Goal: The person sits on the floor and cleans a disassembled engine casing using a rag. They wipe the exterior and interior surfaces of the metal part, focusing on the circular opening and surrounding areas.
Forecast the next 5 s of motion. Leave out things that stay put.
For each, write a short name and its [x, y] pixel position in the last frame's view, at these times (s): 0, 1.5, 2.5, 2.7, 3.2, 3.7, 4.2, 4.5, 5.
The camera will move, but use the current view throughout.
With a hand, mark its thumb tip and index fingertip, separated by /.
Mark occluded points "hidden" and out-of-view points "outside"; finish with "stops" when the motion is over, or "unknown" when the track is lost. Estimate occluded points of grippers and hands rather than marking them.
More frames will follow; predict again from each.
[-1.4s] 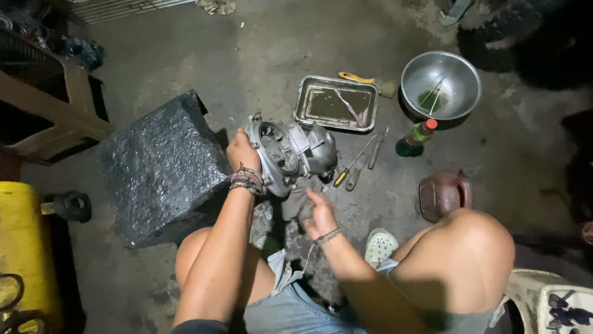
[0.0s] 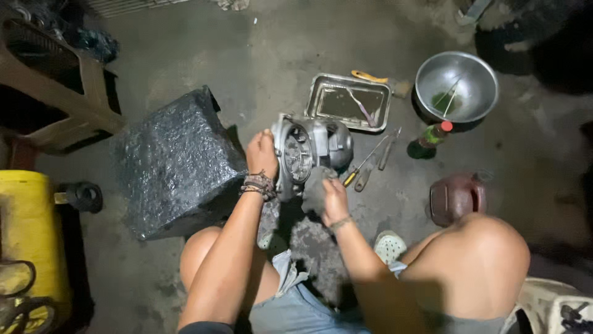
gray cloth rag: [316, 188] [323, 189] [312, 181] [324, 193] [317, 186] [322, 188] [325, 192] [323, 184] [297, 176]
left hand: [267, 133]/[273, 142] [277, 126]/[284, 137] [266, 127]/[274, 138] [268, 127]/[275, 139] [276, 125]/[283, 137] [282, 123]/[287, 134] [285, 130]/[289, 138] [289, 138]/[290, 148] [276, 135]/[278, 146]
right hand: [323, 178]/[319, 180] [326, 171]/[331, 164] [323, 176]/[323, 179] [337, 183]/[337, 182] [320, 165]/[313, 152] [316, 160]/[320, 147] [334, 172]/[340, 173] [335, 167]/[329, 158] [305, 160]/[309, 166]

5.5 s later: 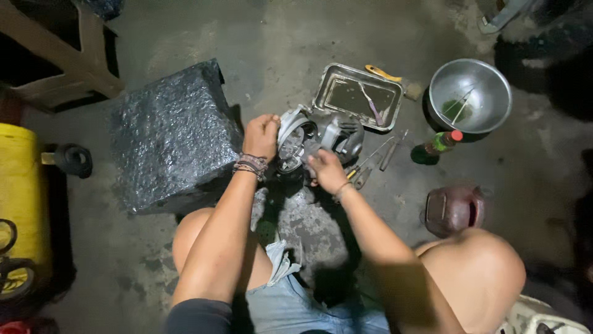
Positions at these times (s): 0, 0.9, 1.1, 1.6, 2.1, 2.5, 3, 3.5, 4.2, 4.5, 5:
gray cloth rag: [310, 158] [314, 153] [309, 160] [323, 177] [310, 170] [312, 165] [315, 173] [303, 170] [304, 173] [309, 164] [306, 182]
left hand: [276, 119]/[278, 130] [280, 112]/[284, 123] [277, 114]/[282, 124] [286, 112]/[289, 120] [277, 114]/[281, 123] [273, 117]/[277, 124] [274, 117]/[278, 126] [277, 120]/[279, 130] [280, 120]/[284, 126] [283, 120]/[286, 130] [278, 123]/[283, 128]
right hand: [309, 156]/[310, 162] [314, 158]/[319, 162] [315, 155]/[320, 158] [323, 166]/[324, 170] [312, 165]/[318, 169] [305, 170]/[311, 178] [306, 168]/[308, 173] [304, 177]/[306, 178] [305, 178]/[306, 178] [317, 164]/[318, 162] [312, 172]/[318, 175]

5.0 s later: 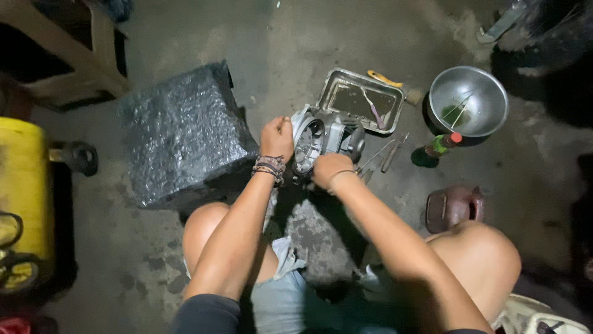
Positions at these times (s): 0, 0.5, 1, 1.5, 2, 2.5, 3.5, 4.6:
gray cloth rag: [310, 180] [315, 169] [311, 174] [317, 173] [309, 182] [313, 176] [311, 168] [321, 185]
left hand: [285, 121]/[290, 127] [292, 121]/[292, 133] [279, 120]/[281, 134] [282, 122]/[282, 136] [283, 124]/[284, 137] [279, 125]/[282, 136] [285, 125]/[286, 138] [287, 127]/[288, 140]
right hand: [317, 170]/[322, 174] [303, 182]/[308, 185] [303, 175]/[302, 180] [316, 181]/[321, 184] [306, 182]/[308, 170] [306, 187]/[303, 182] [305, 174]/[311, 181] [322, 169]/[326, 157]

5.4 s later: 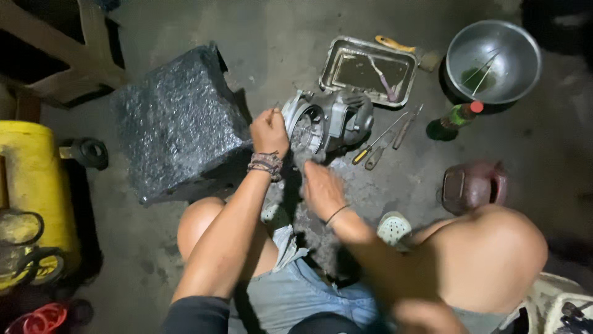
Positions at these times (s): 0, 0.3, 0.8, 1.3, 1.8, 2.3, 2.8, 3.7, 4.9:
gray cloth rag: [306, 161] [318, 161] [327, 161] [305, 155] [316, 154] [317, 165] [324, 159] [316, 159] [312, 164]
left hand: [276, 111]/[280, 122] [276, 111]/[281, 122] [275, 110]/[279, 123] [280, 112]/[284, 122] [282, 111]/[287, 121] [284, 111]/[288, 123] [289, 114]/[294, 121] [276, 110]/[278, 123] [274, 107]/[273, 123]
right hand: [305, 180]/[306, 177] [322, 161]/[323, 151] [331, 170]/[333, 169] [298, 155]/[306, 152] [318, 172]/[319, 172] [311, 166]/[318, 156] [323, 155]/[327, 151] [297, 177]/[305, 182] [305, 158]/[298, 156]

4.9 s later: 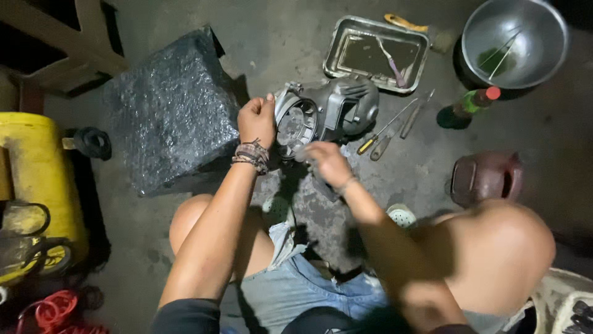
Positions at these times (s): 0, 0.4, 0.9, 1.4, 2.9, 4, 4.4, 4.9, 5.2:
silver metal engine casing: [323, 113] [323, 110] [328, 110] [322, 110] [309, 91] [291, 135] [322, 98] [299, 110] [303, 104]
gray cloth rag: [310, 160] [315, 131] [317, 138] [325, 170] [320, 170] [323, 176] [347, 155] [340, 143] [353, 125]
box wrapped in black plastic: [174, 113] [174, 113] [174, 113] [174, 113] [174, 113] [174, 113] [194, 123] [196, 124] [206, 122]
left hand: [270, 99]/[270, 116] [279, 92]/[276, 105] [287, 90]/[287, 107] [284, 87]/[282, 101] [294, 64]/[290, 72] [192, 77]/[206, 86] [109, 87]/[113, 103] [147, 128]/[132, 133] [170, 126]/[160, 124]
right hand: [303, 153]/[296, 151] [314, 151]/[306, 135] [312, 154]/[311, 132] [307, 124]/[325, 123] [342, 134]/[344, 126] [329, 122]/[324, 100] [360, 98]/[350, 72] [325, 97]/[321, 77] [327, 82]/[329, 60]

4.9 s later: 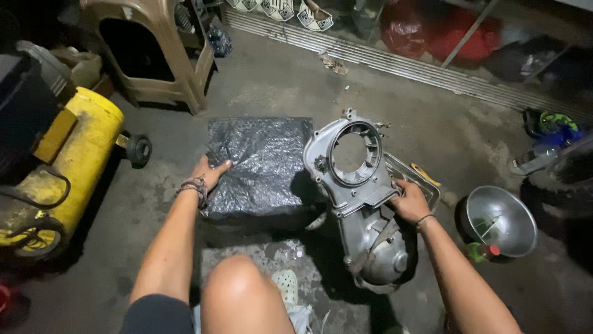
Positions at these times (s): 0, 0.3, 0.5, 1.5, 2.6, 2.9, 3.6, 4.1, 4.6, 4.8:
silver metal engine casing: [361, 199] [369, 197] [373, 200] [377, 213] [385, 211] [385, 211] [330, 182] [381, 194] [379, 195] [390, 198]
gray cloth rag: [385, 238] [401, 228] [414, 229] [401, 236] [452, 167] [450, 194] [360, 182] [331, 181] [345, 207] [354, 211]
box wrapped in black plastic: [259, 174] [274, 177] [301, 185] [349, 217] stops
left hand: [231, 161]/[205, 159] [252, 168]/[237, 162] [277, 175]/[263, 164] [339, 194]/[333, 175] [444, 177]/[484, 175] [461, 210]/[458, 200] [309, 151]/[292, 149] [313, 151]/[312, 152] [311, 158]/[310, 152] [310, 163]/[308, 158]
right hand: [386, 199]/[384, 184] [394, 189]/[394, 176] [403, 187]/[399, 177] [403, 198]/[415, 201] [519, 189]/[510, 165] [492, 189]/[485, 201] [379, 145]/[384, 146] [330, 163]/[332, 159] [329, 165]/[330, 162] [340, 166]/[343, 165]

